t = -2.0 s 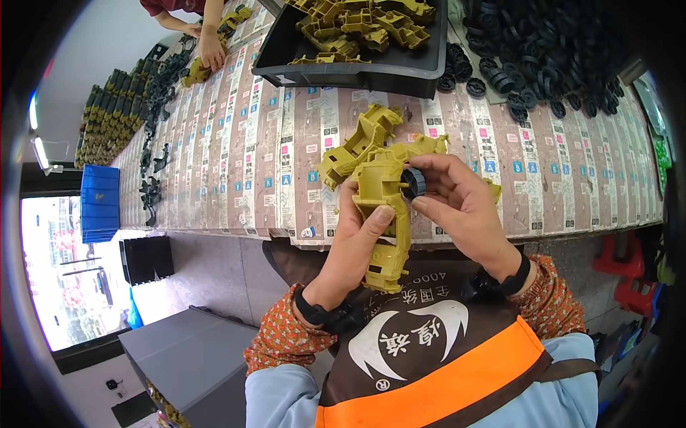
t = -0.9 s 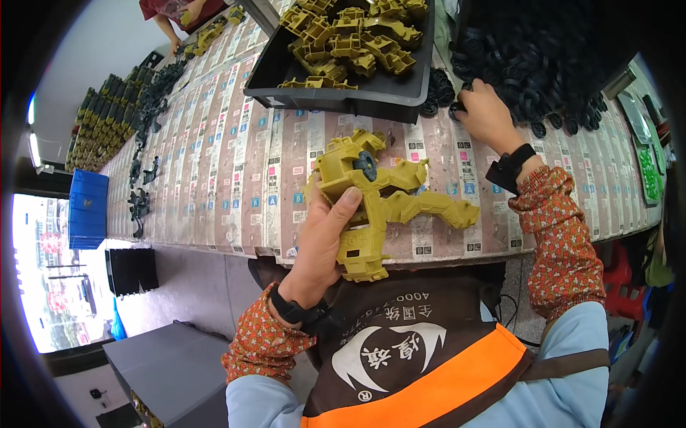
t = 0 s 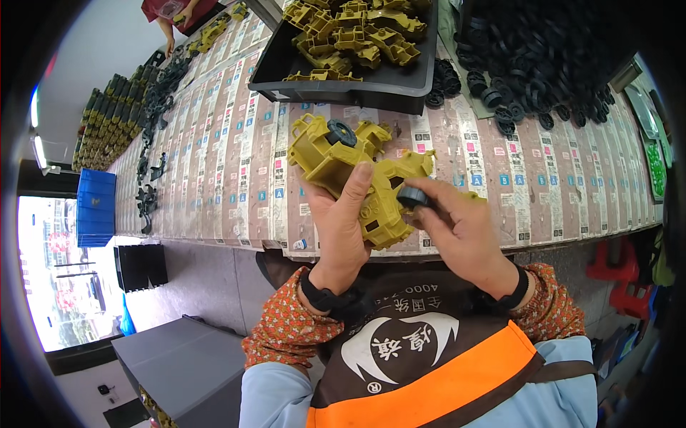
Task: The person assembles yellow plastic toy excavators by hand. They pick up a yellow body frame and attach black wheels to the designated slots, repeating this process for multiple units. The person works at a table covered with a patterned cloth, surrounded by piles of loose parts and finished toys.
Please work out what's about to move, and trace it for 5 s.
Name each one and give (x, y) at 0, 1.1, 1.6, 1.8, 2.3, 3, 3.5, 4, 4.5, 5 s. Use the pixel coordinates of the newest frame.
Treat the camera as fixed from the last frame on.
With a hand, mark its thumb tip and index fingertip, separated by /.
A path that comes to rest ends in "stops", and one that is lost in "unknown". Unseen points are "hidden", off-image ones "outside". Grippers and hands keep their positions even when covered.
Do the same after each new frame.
yellow toy body frame: (352, 182) (358, 178) (363, 194) (374, 201) (366, 171) (380, 209) (386, 208) (392, 207) (415, 201) (385, 176)
black toy wheel: (341, 133) (363, 129) (391, 173) (404, 188) hidden hidden hidden hidden hidden hidden
black toy wheel: (414, 198) (378, 224) (353, 252) (352, 260) hidden hidden hidden (361, 180) (372, 172) hidden
black toy wheel: hidden (504, 116) (511, 161) (511, 161) (422, 184) (399, 164) (410, 168) (414, 170) (426, 173) (375, 121)
left hand: (366, 167)/(335, 144) (342, 168)/(346, 139) (328, 188)/(352, 158) (335, 196)/(364, 171) (300, 177)/(342, 146) (369, 200)/(377, 185) unknown
right hand: (421, 211)/(414, 184) (509, 114)/(508, 105) (513, 160)/(510, 143) (513, 172)/(509, 147) (421, 207)/(420, 166) (406, 183)/(393, 143) (415, 182)/(404, 148) (420, 184)/(410, 150) (431, 223)/(418, 153) (504, 124)/(509, 115)

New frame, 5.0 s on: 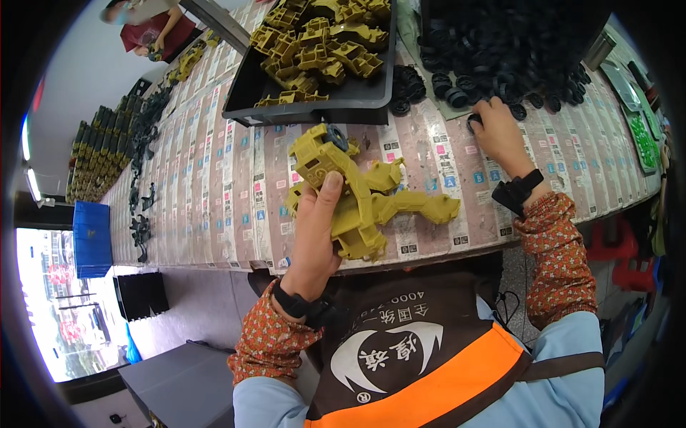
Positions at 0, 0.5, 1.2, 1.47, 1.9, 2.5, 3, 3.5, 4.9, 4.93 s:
yellow toy body frame: (339, 193) (332, 178) (332, 183) (326, 184) (320, 184) (229, 171) (214, 89) (214, 73) stops
yellow toy body frame: (300, 197) (300, 197) (300, 197) (300, 197) (300, 197) (300, 197) (300, 197) (326, 166) (354, 204) (355, 205)
black toy wheel: (337, 138) (315, 123) (315, 129) (307, 131) (305, 134) hidden hidden hidden hidden hidden
black toy wheel: (475, 123) (391, 186) (379, 194) (373, 190) (363, 194) (248, 178) hidden hidden hidden hidden
left hand: (332, 174)/(340, 163) (331, 167)/(329, 149) (338, 176)/(322, 157) (327, 175)/(315, 157) (324, 178)/(309, 160) (223, 155)/(222, 154) (190, 110)/(196, 112) (332, 181)/(316, 160) (352, 201)/(350, 171) (354, 202)/(349, 172)
right hand: (475, 122)/(479, 112) (403, 195)/(396, 168) (396, 205)/(384, 178) (393, 203)/(381, 176) (396, 222)/(377, 185) (375, 197)/(344, 170) (471, 192)/(451, 173) (479, 141)/(470, 127) (381, 176)/(369, 157) (382, 180)/(370, 160)

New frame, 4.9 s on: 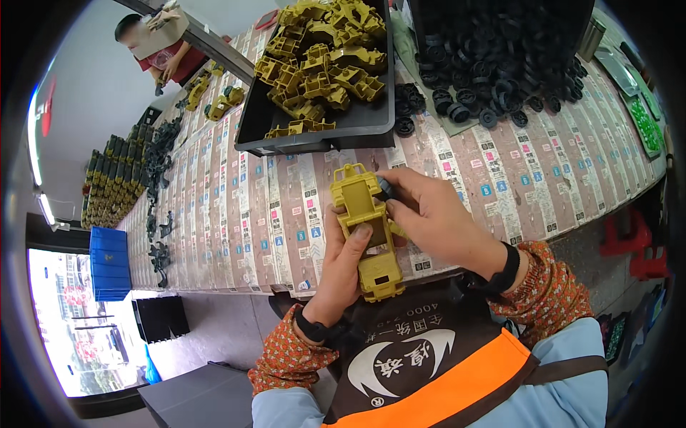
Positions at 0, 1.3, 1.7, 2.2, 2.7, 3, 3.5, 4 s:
yellow toy body frame: (367, 230) (328, 213) (329, 205) (326, 211) (329, 208) (343, 223) (348, 211) (338, 253)
black toy wheel: (384, 188) (319, 170) (314, 162) (322, 176) (328, 156) (340, 181) (361, 226) (381, 270)
black toy wheel: hidden (414, 143) (388, 212) (380, 223) (369, 245) (359, 236) (343, 221) (326, 206)
black toy wheel: hidden hidden hidden hidden (412, 95) (413, 87) (405, 173) (377, 198)
left hand: (366, 226)/(361, 196) (314, 199)/(335, 190) (313, 194)/(338, 180) (315, 209)/(336, 191) (312, 198)/(323, 187) (319, 221)/(344, 196) (282, 204)/(333, 174) (273, 221)/(332, 190)
right hand: (392, 203)/(379, 184) (415, 146)/(413, 126) (395, 219)/(389, 202) (401, 241)/(387, 223) (428, 101)/(414, 91) (434, 105)/(426, 93) (396, 176)/(402, 165) (377, 199)/(367, 187)

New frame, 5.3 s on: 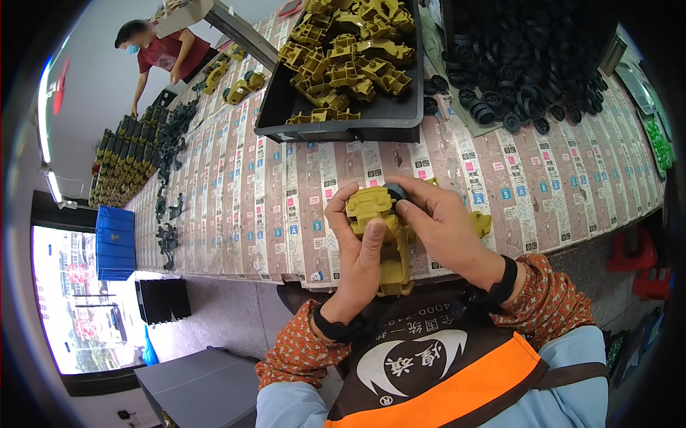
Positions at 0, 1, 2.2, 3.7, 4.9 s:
yellow toy body frame: (381, 235) (386, 226) (364, 213) (255, 221) (220, 114)
yellow toy body frame: (407, 196) (407, 196) (407, 196) (407, 196) (387, 203)
black toy wheel: (394, 194) (394, 196) (356, 165) hidden hidden
left hand: (379, 219)/(352, 186) (392, 223)/(353, 190) (359, 197)/(371, 186) (256, 208)/(265, 204) (393, 208)/(394, 182)
right hand: (401, 206)/(391, 183) (415, 224)/(397, 185) (457, 171)/(458, 161) (395, 225)/(374, 220) (533, 133)/(529, 123)

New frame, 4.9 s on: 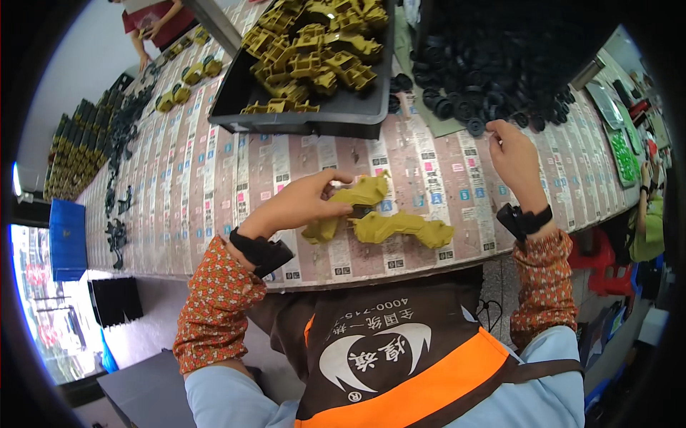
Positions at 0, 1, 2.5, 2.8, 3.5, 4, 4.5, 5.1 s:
yellow toy body frame: (345, 203) (314, 214) (369, 232) (357, 238) (311, 205) (308, 199) (314, 206) (368, 218)
black toy wheel: (492, 129) (467, 135) (394, 213) (379, 207) (306, 164) (299, 159) hidden hidden
black toy wheel: hidden hidden hidden hidden (446, 110) (370, 219) (365, 233) hidden
left hand: (347, 207)/(349, 180) (294, 201)/(326, 186) (395, 242)/(359, 199) (377, 227)/(351, 189) (313, 190)/(311, 178) (322, 194)/(293, 175) (345, 207)/(292, 184) (339, 225)/(347, 164)
right hand: (495, 138)/(492, 128) (467, 146)/(464, 125) (409, 250)/(395, 196) (420, 178)/(399, 161) (453, 121)/(447, 106) (377, 231)/(370, 210) (384, 268)/(362, 225) (419, 177)/(407, 158)

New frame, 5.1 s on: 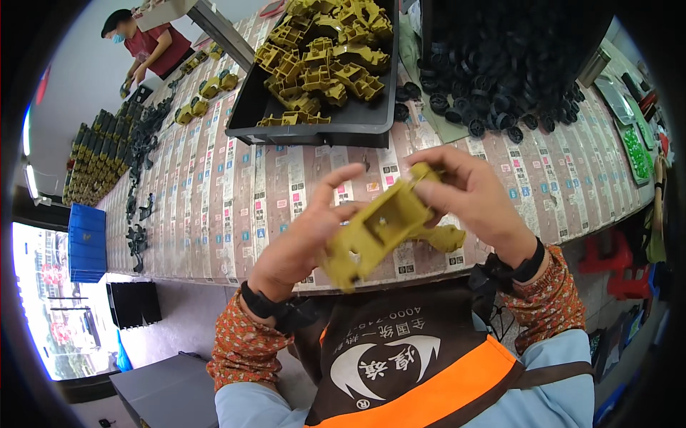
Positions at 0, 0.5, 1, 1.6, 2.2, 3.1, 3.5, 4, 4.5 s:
yellow toy body frame: (384, 225) (344, 180) (370, 186) (374, 203) (366, 212) (338, 179) (330, 186) (272, 215) (191, 114)
black toy wheel: hidden hidden hidden (350, 159) (347, 168) (287, 151) (280, 164) (227, 198) hidden
black toy wheel: hidden (458, 110) (400, 147) (396, 154) (384, 167) (327, 126) (319, 135) (259, 169) hidden
black toy wheel: hidden hidden hidden hidden hidden (387, 193) (381, 202) (317, 228) hidden
left hand: (344, 227)/(356, 170) (315, 167)/(341, 150) (366, 164)/(377, 149) (375, 180)/(378, 169) (372, 193)/(372, 180) (324, 160)/(334, 144) (322, 172)/(323, 148) (260, 199)/(264, 183) (173, 130)/(182, 127)
right hand: (422, 181)/(412, 164) (459, 115)/(457, 100) (407, 153)/(402, 140) (400, 167)/(396, 150) (415, 139)/(404, 129) (394, 200)/(387, 181) (395, 213)/(383, 188) (352, 245)/(327, 217) (453, 199)/(436, 190)

